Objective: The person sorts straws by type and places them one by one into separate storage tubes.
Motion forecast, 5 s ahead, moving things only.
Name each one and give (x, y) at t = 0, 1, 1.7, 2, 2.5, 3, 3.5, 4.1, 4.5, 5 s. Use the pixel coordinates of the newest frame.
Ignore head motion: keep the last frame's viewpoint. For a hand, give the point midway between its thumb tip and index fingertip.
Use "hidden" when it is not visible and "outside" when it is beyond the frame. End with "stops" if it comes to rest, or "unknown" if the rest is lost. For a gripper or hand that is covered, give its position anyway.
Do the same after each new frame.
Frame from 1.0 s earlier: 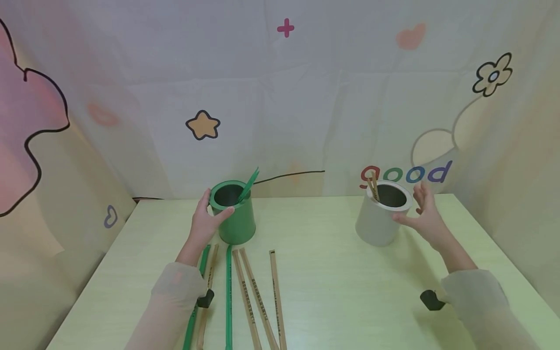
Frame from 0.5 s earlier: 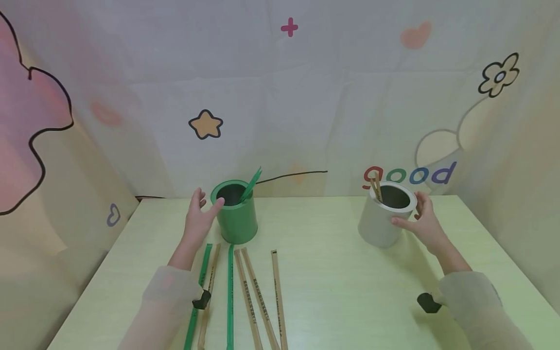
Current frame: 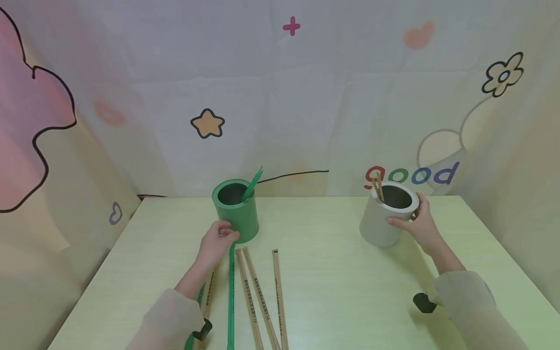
brown paper-wrapped straw: (280, 300) (280, 300) (282, 301) (280, 302) (276, 298) (292, 283) (321, 215) (340, 173) (357, 180) (372, 190)
left hand: (240, 224) (280, 257) (282, 256) (281, 257) (284, 253) (292, 233) (304, 186) (319, 161) (338, 170) (361, 184)

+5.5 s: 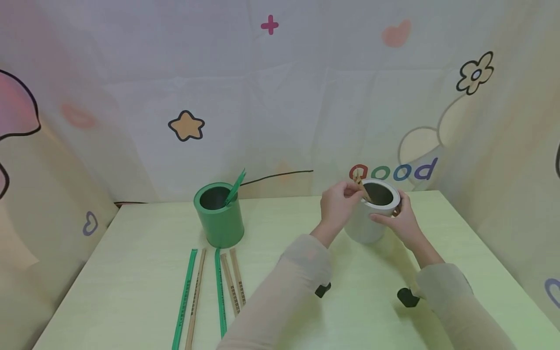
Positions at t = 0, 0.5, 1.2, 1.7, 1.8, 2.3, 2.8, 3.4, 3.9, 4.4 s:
brown paper-wrapped straw: (239, 282) (239, 282) (239, 282) (239, 282) (239, 282) (239, 282) (239, 312) (246, 310) (234, 309) (241, 304)
left hand: (359, 190) (348, 208) (303, 235) (270, 243) (264, 245) (245, 252) (245, 258) (251, 259) (252, 260) (261, 252)

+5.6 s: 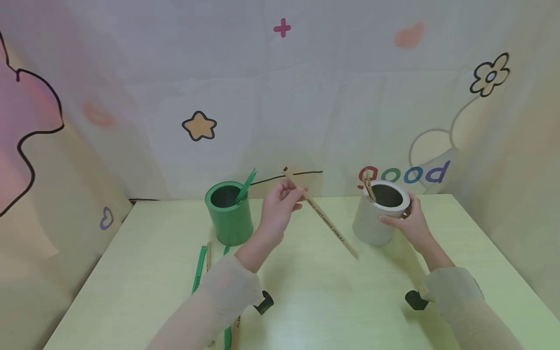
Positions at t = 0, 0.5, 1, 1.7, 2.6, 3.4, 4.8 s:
brown paper-wrapped straw: (321, 213) (335, 178) (349, 179) (368, 183) hidden hidden hidden
brown paper-wrapped straw: (236, 331) (236, 331) (236, 331) (236, 331) (236, 331) (236, 331) (239, 301)
left hand: (302, 188) (315, 168) (333, 168) (362, 178) (338, 199) (276, 227) (252, 259)

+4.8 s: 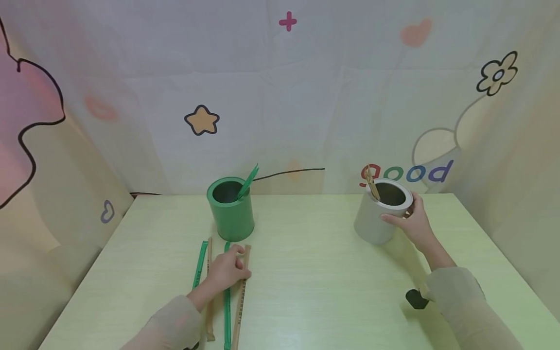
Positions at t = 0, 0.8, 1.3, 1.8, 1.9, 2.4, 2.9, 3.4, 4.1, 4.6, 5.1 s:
brown paper-wrapped straw: (242, 297) (251, 294) (261, 290) (287, 254) (292, 244) (315, 217) (329, 184) (354, 177) (368, 178) (376, 186) hidden
left hand: (253, 255) (264, 257) (272, 249) (282, 220) (285, 213) (296, 190) (313, 173) (335, 169) (356, 174) (368, 187) (363, 198)

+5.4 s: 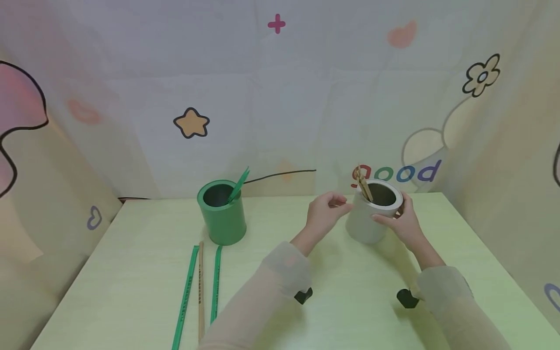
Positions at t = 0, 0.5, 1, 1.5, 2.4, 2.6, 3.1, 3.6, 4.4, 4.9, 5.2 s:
left hand: (347, 202) (341, 206) (323, 212) (290, 213) (218, 189) (217, 193) (220, 195) unknown
right hand: (381, 199) (380, 199) (380, 199) (380, 199) (381, 199) (380, 199) (380, 200) (381, 200) (342, 231) (298, 245) (281, 254)

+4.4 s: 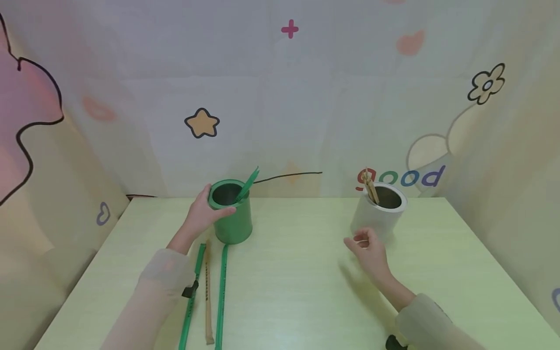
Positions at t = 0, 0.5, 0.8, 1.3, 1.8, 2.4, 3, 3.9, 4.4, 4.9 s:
green paper-wrapped straw: (221, 297) (221, 297) (221, 297) (221, 297) (221, 297) (237, 299) (255, 289) (263, 293) (266, 280) (272, 216)
right hand: (348, 232) (304, 245) (288, 254) (260, 261) (234, 272) (236, 282) (251, 271) (260, 276) (266, 263) (271, 217)

